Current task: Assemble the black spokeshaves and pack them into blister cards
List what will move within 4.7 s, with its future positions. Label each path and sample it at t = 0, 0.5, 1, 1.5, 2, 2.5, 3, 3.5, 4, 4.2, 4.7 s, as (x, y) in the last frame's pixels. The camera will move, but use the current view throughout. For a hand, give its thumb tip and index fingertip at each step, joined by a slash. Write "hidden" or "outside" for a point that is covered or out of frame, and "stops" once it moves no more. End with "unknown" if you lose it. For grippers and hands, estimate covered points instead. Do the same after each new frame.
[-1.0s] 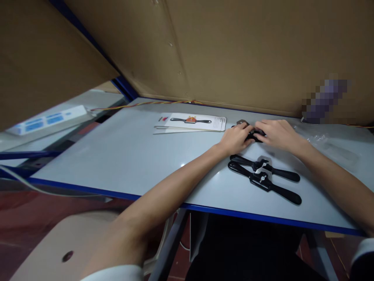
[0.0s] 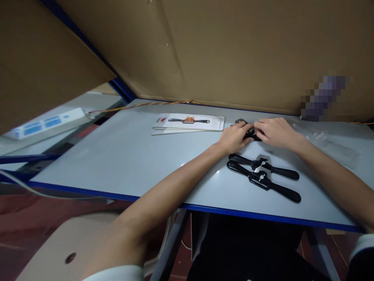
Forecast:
black spokeshave: (253, 135) (253, 135) (250, 135) (253, 134) (253, 134) (258, 143) (261, 148) stops
small steel blade: (240, 121) (240, 121) (240, 121) (240, 121) (240, 121) (240, 121) (240, 121) (240, 121) (244, 122) (247, 120) (258, 116)
left hand: (250, 138)/(252, 128) (250, 138)/(251, 130) (250, 138)/(251, 131) (252, 138)/(252, 130) (251, 137)/(253, 129) (237, 127)/(235, 130) (242, 140)/(241, 137) (237, 137)/(237, 134) (235, 141)/(234, 138) (236, 141)/(237, 137) (239, 143)/(239, 138)
right hand: (257, 131)/(257, 133) (256, 130)/(256, 132) (254, 135)/(254, 136) (255, 129)/(257, 131) (257, 129)/(259, 133) (264, 137)/(269, 146) (262, 131)/(271, 139) (243, 124)/(236, 115) (244, 127)/(244, 121) (245, 128)/(244, 120) (254, 118)/(258, 118)

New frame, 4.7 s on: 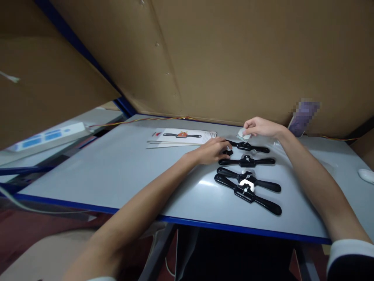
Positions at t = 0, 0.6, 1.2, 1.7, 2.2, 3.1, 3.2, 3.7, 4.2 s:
small steel blade: (244, 133) (246, 142) (245, 144) (245, 144) hidden hidden hidden hidden hidden
small black cap plate: (228, 152) (228, 151) (229, 150) (245, 137) (244, 143) stops
left hand: (229, 157)/(230, 152) (228, 155)/(228, 151) (229, 153)/(232, 147) (241, 140)/(247, 135) (242, 143)/(245, 139) (243, 148)/(244, 140) stops
right hand: (242, 135)/(246, 135) (244, 143)/(246, 142) (256, 154)/(255, 153) (256, 142)/(257, 145) (255, 138)/(257, 142) (250, 141)/(248, 144) (251, 140)/(249, 144) (251, 139)/(249, 142) (251, 144)/(251, 148)

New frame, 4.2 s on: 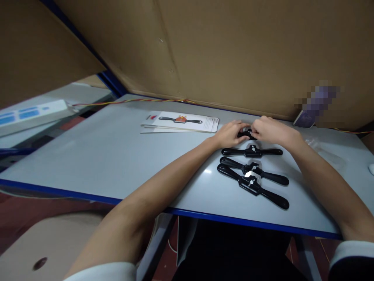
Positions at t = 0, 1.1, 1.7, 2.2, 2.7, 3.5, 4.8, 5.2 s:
clear plastic blister: (318, 150) (318, 150) (318, 150) (318, 150) (318, 150) (318, 150) (318, 150) (308, 145)
right hand: (256, 133)/(256, 138) (252, 131)/(251, 136) (252, 134)/(253, 138) (253, 129)/(251, 131) (252, 129)/(251, 130) (248, 128)/(250, 129) (287, 144)/(282, 141) (302, 147)/(305, 137)

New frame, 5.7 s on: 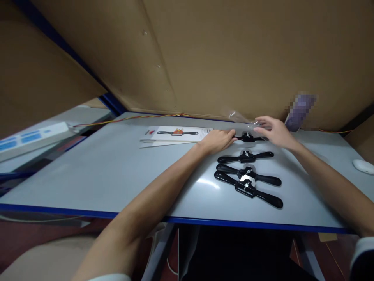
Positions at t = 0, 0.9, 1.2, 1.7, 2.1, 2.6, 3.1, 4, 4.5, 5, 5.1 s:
black spokeshave: (247, 137) (250, 126) (250, 138) (253, 138) (252, 138) (252, 139) (253, 139) (249, 140) (249, 137) hidden hidden
clear plastic blister: (255, 127) (247, 123) (248, 136) (251, 135) (251, 136) (250, 138) (251, 137) (249, 139) (249, 137) (239, 135) (240, 135)
printed backing card: (178, 133) (182, 130) (181, 128) (187, 127) (193, 134) (199, 137) (192, 136) (203, 137) (209, 130) (234, 134) (239, 135)
left hand: (235, 139)/(230, 138) (201, 124)/(196, 122) (202, 121)/(198, 119) (214, 128)/(208, 117) (218, 134)/(211, 126) (223, 138)/(217, 130) (217, 134)/(210, 129) (228, 140)/(222, 130) (195, 110)/(187, 103) (214, 122)/(208, 122) (219, 125)/(214, 123)
right hand: (254, 130)/(253, 123) (251, 121)/(250, 123) (251, 131)/(247, 132) (253, 132)/(248, 133) (245, 138)/(249, 138) (248, 130)/(248, 136) (249, 130)/(252, 137) (244, 132)/(245, 136) (246, 131)/(244, 134) (243, 126)/(244, 135) (242, 129)/(242, 134)

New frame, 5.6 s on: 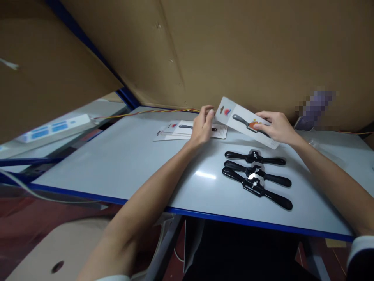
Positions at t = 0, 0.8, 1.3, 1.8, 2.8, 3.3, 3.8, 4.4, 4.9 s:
black spokeshave: (254, 158) (254, 158) (256, 157) (264, 154) (264, 143) stops
clear plastic blister: (317, 148) (311, 145) (308, 143) (270, 133) (263, 145) (263, 143) (260, 141) stops
left hand: (212, 111)/(215, 108) (223, 132)/(224, 128) (232, 151)/(237, 151) (241, 143)/(243, 144) (207, 116)/(204, 122) (213, 126)/(210, 122) (211, 115)/(208, 114) (222, 126)/(217, 126) (221, 126)/(217, 126)
right hand: (253, 125)/(249, 120) (282, 131)/(281, 131) (306, 145)/(311, 137) (273, 139)/(272, 130) (264, 150)/(258, 144) (261, 140)/(265, 138) (259, 133)/(260, 133) (261, 132)/(258, 135) (262, 133)/(259, 135)

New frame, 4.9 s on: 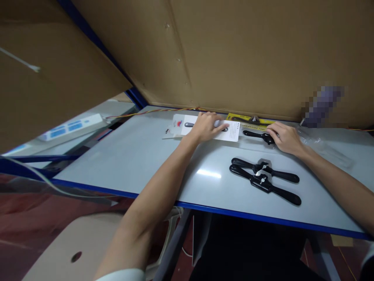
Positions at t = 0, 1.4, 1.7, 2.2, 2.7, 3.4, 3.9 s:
black spokeshave: (268, 138) (258, 142) (261, 139) (264, 140) (271, 140) (261, 130) (254, 124)
clear plastic blister: (266, 137) (259, 143) (263, 140) (266, 141) (273, 141) (254, 129) (254, 125)
printed backing card: (207, 127) (223, 131) (225, 133) (230, 133) (237, 134) (253, 128) (253, 125)
left hand: (227, 124)/(223, 124) (238, 124)/(233, 120) (214, 118)/(207, 113) (206, 113)/(205, 111) (208, 112)/(213, 113) (220, 114)/(223, 112) (213, 121)/(212, 122)
right hand: (268, 130)/(264, 132) (270, 145)/(273, 147) (274, 141)/(271, 141) (279, 137)/(272, 138) (280, 136)/(274, 138) (268, 131)/(262, 128) (270, 134)/(265, 131)

